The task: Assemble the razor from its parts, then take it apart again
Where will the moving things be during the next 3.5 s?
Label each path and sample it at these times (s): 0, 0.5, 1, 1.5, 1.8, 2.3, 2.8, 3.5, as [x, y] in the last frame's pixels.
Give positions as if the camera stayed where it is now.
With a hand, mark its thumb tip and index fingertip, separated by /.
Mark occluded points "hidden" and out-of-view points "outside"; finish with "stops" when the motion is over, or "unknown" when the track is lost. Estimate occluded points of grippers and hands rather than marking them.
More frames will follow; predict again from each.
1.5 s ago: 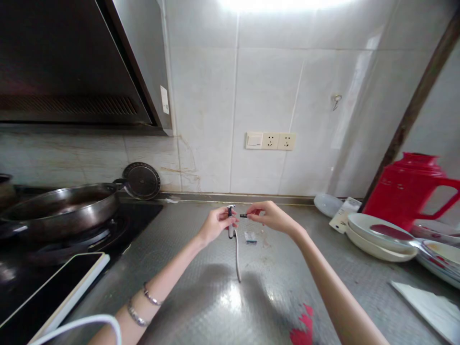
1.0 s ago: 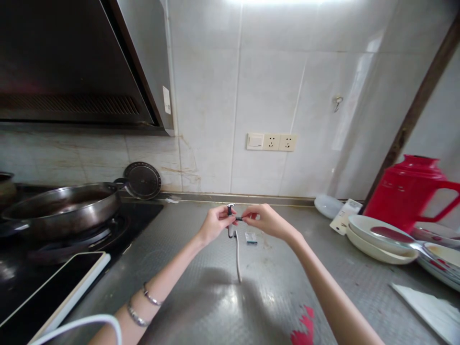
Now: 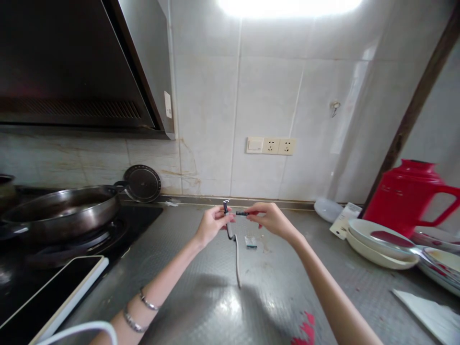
black and silver razor handle: [228, 221] [234, 229] [237, 230] [237, 232] stops
left hand: [234, 216]/[231, 212] [246, 234]/[235, 227] [251, 235]/[239, 228] [250, 234]/[238, 231] [249, 233]/[236, 232] stops

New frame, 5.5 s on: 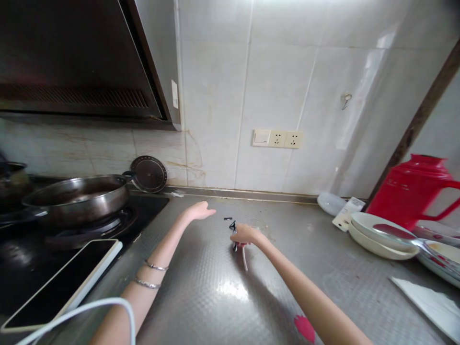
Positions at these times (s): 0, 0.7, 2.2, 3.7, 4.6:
dark razor blade cartridge: [228, 218] [228, 218] [229, 218] [254, 228] [257, 230]
left hand: [216, 211]/[207, 210] [213, 215]/[208, 217] [226, 217]/[225, 223] [251, 225]/[252, 230] [256, 240]/[256, 221]
right hand: [235, 240]/[239, 246] [242, 231]/[248, 238] [267, 237]/[269, 245] [262, 231]/[259, 230] [264, 231]/[262, 231]

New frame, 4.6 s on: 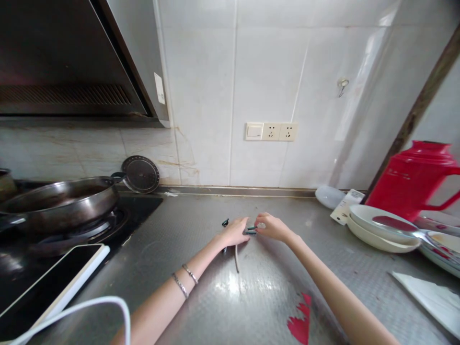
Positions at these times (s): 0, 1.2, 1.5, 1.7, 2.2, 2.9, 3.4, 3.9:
black and silver razor handle: [225, 237] [225, 237] [225, 237] [225, 237] [223, 243] [219, 243] [277, 230] [301, 246]
left hand: [250, 239]/[250, 219] [248, 237]/[249, 219] [250, 236]/[250, 219] [246, 212]/[246, 203] [220, 202]/[222, 206] [206, 214]/[207, 221] [214, 229]/[205, 238] [239, 250]/[234, 252]
right hand: [258, 229]/[256, 229] [256, 227]/[253, 227] [258, 224]/[255, 226] [255, 218]/[255, 221] [226, 233]/[225, 231] [224, 242]/[224, 237] [276, 229]/[279, 230] [299, 245]/[301, 247]

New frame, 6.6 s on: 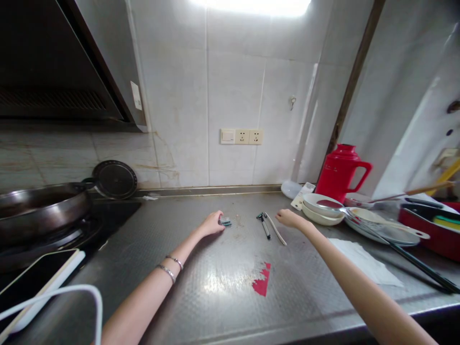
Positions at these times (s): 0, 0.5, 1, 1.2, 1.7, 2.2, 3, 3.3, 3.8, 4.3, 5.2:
dark razor blade cartridge: [226, 222] [251, 226] [264, 226] [278, 220] [283, 224] hidden hidden hidden [282, 226] stops
clear plastic cartridge case: [225, 221] [251, 227] [264, 226] [278, 220] [283, 224] hidden hidden hidden [281, 226] stops
left hand: [223, 227]/[224, 217] [250, 235]/[249, 219] [257, 239]/[257, 217] [246, 233]/[246, 218] [201, 221]/[206, 216] [185, 225]/[190, 221] [184, 224]/[189, 223] [184, 224]/[189, 223] [183, 224]/[181, 219] stops
right hand: [276, 218]/[277, 222] [263, 240]/[251, 221] [272, 234]/[263, 222] [286, 227]/[277, 216] [291, 230]/[281, 221] [271, 225]/[275, 229] [268, 231]/[271, 234] [261, 221]/[263, 223] [240, 221]/[238, 219] stops

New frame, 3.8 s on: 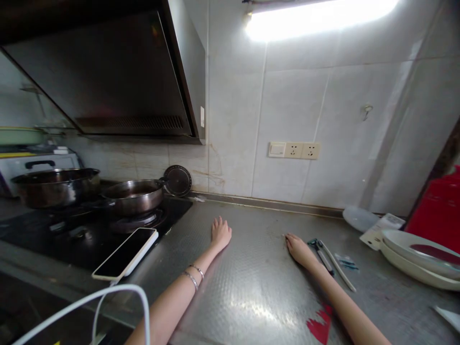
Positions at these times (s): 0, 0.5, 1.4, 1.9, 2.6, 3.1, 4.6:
black and silver razor handle: [322, 257] [322, 257] [322, 257] [322, 257] [321, 254] [320, 254] [246, 229]
right hand: [288, 240]/[284, 237] [288, 240]/[284, 237] [291, 239]/[286, 235] [321, 249]/[323, 255] [328, 265]/[332, 268] [323, 260]/[331, 270] [289, 236]/[295, 244]

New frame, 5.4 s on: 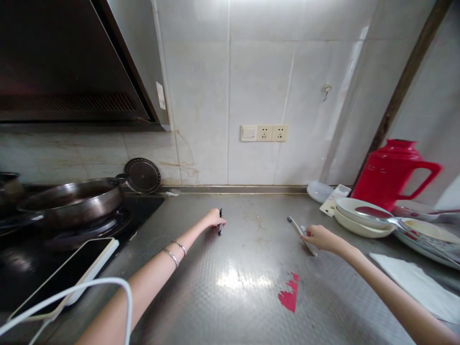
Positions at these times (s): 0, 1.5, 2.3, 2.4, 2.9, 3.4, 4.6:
dark razor blade cartridge: [310, 233] [310, 233] [311, 232] [311, 232] [311, 232] [311, 233] [253, 244]
long white curved razor handle: [303, 236] [233, 229] stops
clear plastic cartridge case: [310, 233] [310, 233] [310, 233] [310, 233] [310, 231] [311, 232] [253, 244]
left hand: [224, 223]/[219, 227] [204, 218]/[206, 223] [200, 219]/[200, 225] [197, 219]/[196, 224] [198, 221]/[196, 227] [197, 221]/[193, 228] [253, 257]/[249, 238]
right hand: [301, 236]/[309, 242] [235, 229]/[236, 231] [274, 223]/[267, 219] [293, 226]/[283, 220] [324, 239]/[309, 226] [321, 240]/[307, 227] [263, 253]/[252, 238]

